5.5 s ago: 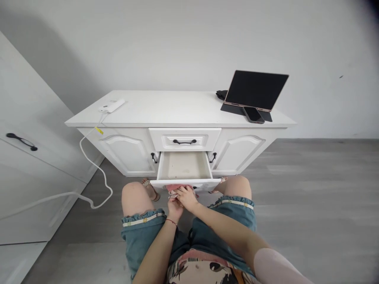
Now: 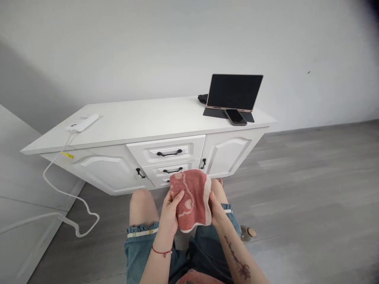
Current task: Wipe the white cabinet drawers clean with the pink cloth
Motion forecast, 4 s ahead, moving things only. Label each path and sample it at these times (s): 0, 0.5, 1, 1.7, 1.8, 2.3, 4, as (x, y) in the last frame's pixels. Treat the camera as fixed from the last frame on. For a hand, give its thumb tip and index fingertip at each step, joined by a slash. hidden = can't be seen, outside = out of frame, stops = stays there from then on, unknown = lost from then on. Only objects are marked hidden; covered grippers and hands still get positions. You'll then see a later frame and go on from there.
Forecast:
pink patterned cloth: (191, 200) (179, 225) (177, 213) (182, 183) (184, 179) hidden (177, 155)
white drawer with black handle: (169, 151) (169, 151) (169, 151) (169, 151) (169, 151) (169, 151) (170, 187)
left hand: (185, 191)/(181, 188) (171, 210)/(172, 201) (174, 201)/(170, 194) (174, 168)/(174, 167) (176, 165)/(176, 166) (174, 163)/(174, 165) (166, 192)/(164, 193)

